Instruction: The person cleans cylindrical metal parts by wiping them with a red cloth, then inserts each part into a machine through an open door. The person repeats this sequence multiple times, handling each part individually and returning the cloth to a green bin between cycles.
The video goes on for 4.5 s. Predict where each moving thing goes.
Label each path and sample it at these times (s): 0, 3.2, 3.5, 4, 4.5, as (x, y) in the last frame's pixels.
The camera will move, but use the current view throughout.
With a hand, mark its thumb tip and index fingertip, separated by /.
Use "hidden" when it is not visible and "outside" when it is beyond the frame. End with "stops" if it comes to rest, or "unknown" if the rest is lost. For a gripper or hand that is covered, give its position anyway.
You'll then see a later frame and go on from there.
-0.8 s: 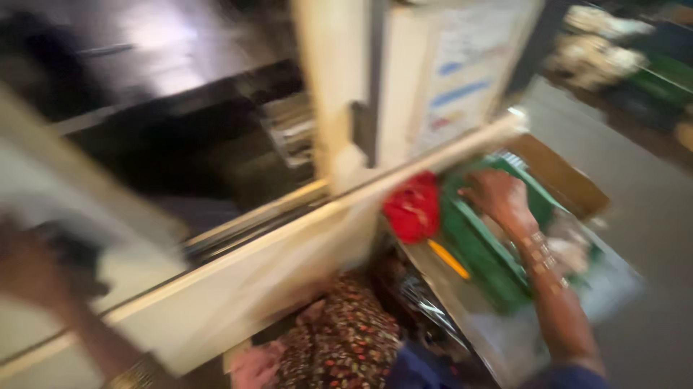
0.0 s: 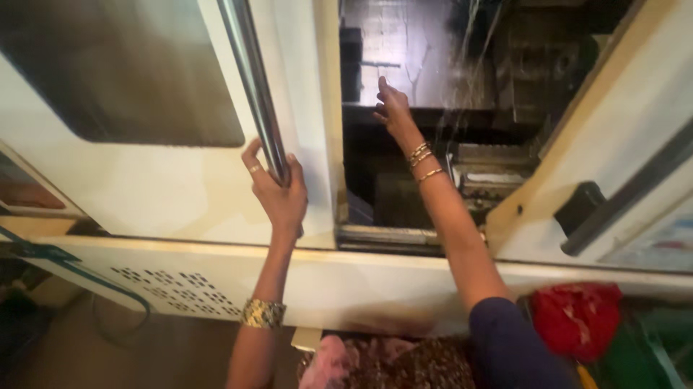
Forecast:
cream sliding machine door with window: (173, 124) (306, 154) (234, 149) (184, 120) (185, 107)
cylindrical metal pin: hidden (669, 293) (509, 262) (409, 154) (385, 60)
left hand: (289, 154)/(261, 139) (280, 174)/(244, 157) (276, 169)/(243, 155) (288, 155)/(266, 144) (290, 157)/(271, 150)
right hand: (381, 76)/(379, 86) (680, 292)/(652, 276) (516, 249)/(494, 239) (407, 155)/(408, 147) (388, 57)/(398, 49)

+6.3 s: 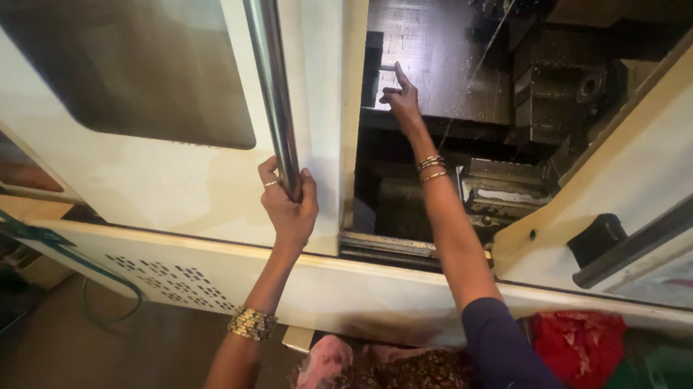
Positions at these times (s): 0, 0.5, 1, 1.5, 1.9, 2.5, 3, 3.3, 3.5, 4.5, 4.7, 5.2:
cream sliding machine door with window: (189, 121) (219, 112) (295, 127) (356, 130) (423, 152) (459, 167) stops
cylindrical metal pin: (386, 68) (407, 68) (407, 68) hidden hidden hidden hidden hidden hidden hidden hidden hidden
red cloth: (577, 345) (577, 345) (577, 345) (577, 345) (577, 345) (577, 345) (602, 335) outside outside (523, 340) (632, 337) (623, 352)
left hand: (306, 169)/(288, 161) (308, 169)/(284, 147) (329, 166)/(318, 157) (433, 191)/(403, 168) (534, 215)/(512, 179) (582, 230)/(556, 192) (544, 317)/(508, 269) (505, 383)/(497, 347) (495, 385)/(494, 354) (484, 363)/(482, 342) (478, 357)/(480, 341) (464, 347)/(471, 339)
right hand: (388, 97)/(399, 60) (440, 198)/(449, 174) outside outside outside (586, 356)/(620, 342) (583, 366)/(608, 349) (514, 381)/(484, 367) outside/(469, 373) (528, 360)/(541, 354) (594, 341)/(630, 325) (548, 380)/(558, 367)

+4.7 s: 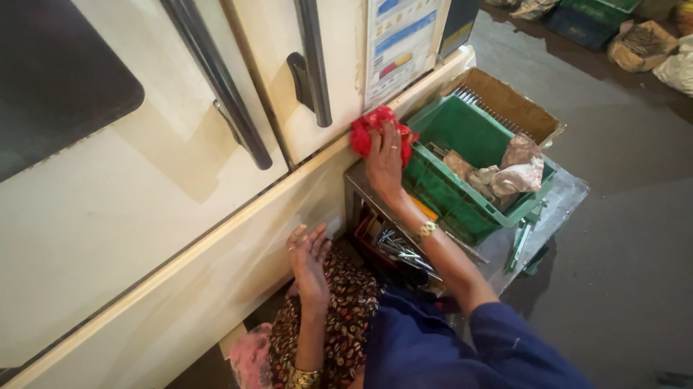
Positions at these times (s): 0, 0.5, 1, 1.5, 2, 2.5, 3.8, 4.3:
cylindrical metal pin: (469, 249) (469, 249) (469, 245) (360, 180) (326, 188) (338, 174) (358, 166) (358, 172)
left hand: (304, 240)/(302, 226) (294, 242)/(297, 231) (323, 239)/(323, 230) (346, 210)/(318, 190) (336, 182)/(323, 176) (335, 186)/(325, 175) (365, 193)/(331, 171) (358, 191)/(323, 172)
right hand: (369, 157)/(373, 129) (368, 205)/(368, 192) (467, 251)/(469, 241) (379, 184)/(365, 171) (352, 185)/(339, 177) (347, 181)/(346, 173) (343, 174)/(345, 181) (344, 183)/(336, 168)

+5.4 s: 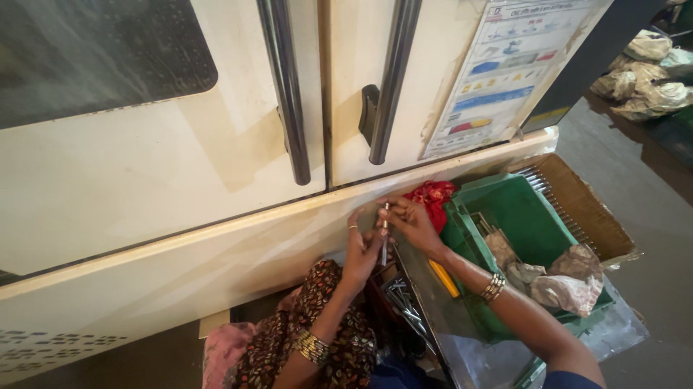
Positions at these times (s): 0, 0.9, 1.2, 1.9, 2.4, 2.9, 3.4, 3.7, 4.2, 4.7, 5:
left hand: (384, 233)/(365, 210) (390, 242)/(360, 203) (380, 237)/(348, 202) (383, 234)/(351, 205) (383, 233)/(353, 204) (384, 233)/(356, 205) (383, 235)/(358, 204) (382, 233)/(358, 205) (387, 234)/(364, 203) (385, 238)/(363, 201) (383, 239)/(366, 207)
right hand: (383, 215)/(377, 204) (384, 211)/(379, 215) (384, 221)/(378, 210) (387, 217)/(379, 210) (382, 219)/(376, 209) (376, 230)/(375, 209) (383, 218)/(376, 210) (386, 213)/(381, 203) (387, 229)/(377, 216) (390, 229)/(383, 220) (392, 226)/(381, 219)

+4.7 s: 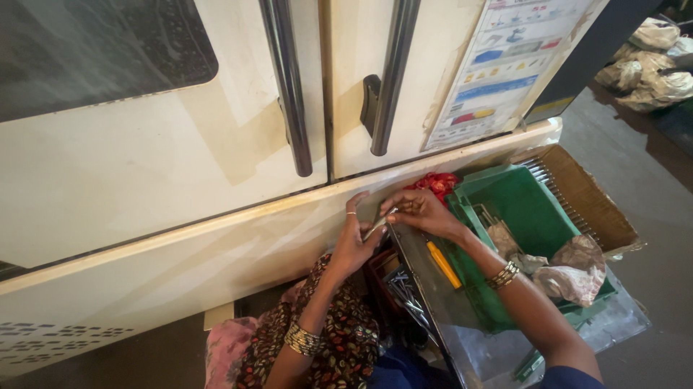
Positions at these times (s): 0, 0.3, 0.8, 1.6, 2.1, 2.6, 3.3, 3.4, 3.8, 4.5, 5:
cylindrical metal pin: (378, 225) (379, 224) (382, 223) (360, 221) (358, 217) (361, 206) (355, 206) (356, 206) (371, 216) (371, 218) (375, 221)
yellow-handled deburring tool: (444, 265) (444, 265) (444, 265) (444, 265) (408, 215) (393, 208) (384, 209) (386, 207) (401, 209) (411, 204) (403, 207)
left hand: (386, 228)/(364, 191) (384, 229)/(366, 197) (382, 226)/(370, 199) (353, 207)/(358, 197) (352, 210)/(348, 195) (358, 207)/(343, 187) (363, 202)/(339, 183) (363, 203)/(337, 184) (379, 224)/(350, 181) (373, 227)/(362, 182) (375, 229)/(363, 192)
right hand: (391, 219)/(383, 210) (392, 216)/(382, 209) (387, 218)/(375, 206) (426, 248)/(422, 235) (406, 206)/(395, 202) (383, 217)/(380, 198) (378, 218)/(375, 198) (378, 217)/(379, 198) (380, 224)/(372, 199) (390, 213)/(388, 206) (387, 229)/(377, 208)

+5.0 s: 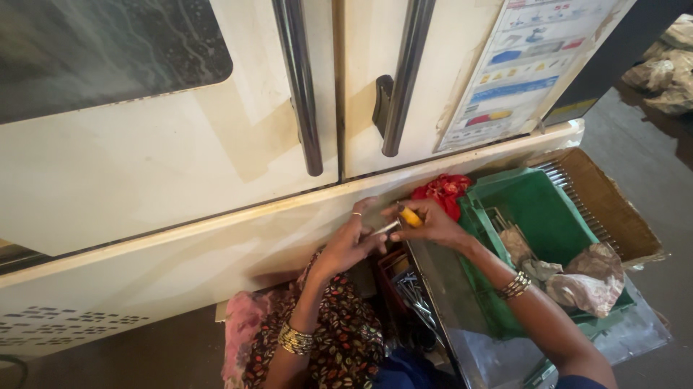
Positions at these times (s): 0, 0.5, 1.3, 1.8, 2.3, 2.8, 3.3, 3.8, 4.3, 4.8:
cylindrical metal pin: (383, 229) (386, 230) (367, 214) (368, 219) (370, 220) (369, 220) (359, 215) (383, 221) (384, 222) (371, 217)
yellow-handled deburring tool: (413, 218) (416, 216) (412, 215) (402, 225) (399, 226) (395, 229) (381, 245) (412, 236) (417, 228) (395, 229)
left hand: (384, 238)/(373, 198) (385, 237)/(378, 209) (366, 219)/(359, 201) (365, 208)/(362, 194) (367, 209)/(364, 193) (368, 210)/(366, 187) (360, 207)/(356, 184) (383, 216)/(379, 184) (380, 217)/(368, 191) (366, 208)/(360, 187)
right hand: (395, 237)/(386, 216) (398, 232)/(392, 221) (396, 227)/(397, 215) (385, 228)/(380, 219) (384, 231)/(382, 217) (385, 233)/(380, 219) (377, 250)/(378, 241) (388, 231)/(383, 229) (387, 237)/(392, 228) (391, 230)/(385, 211)

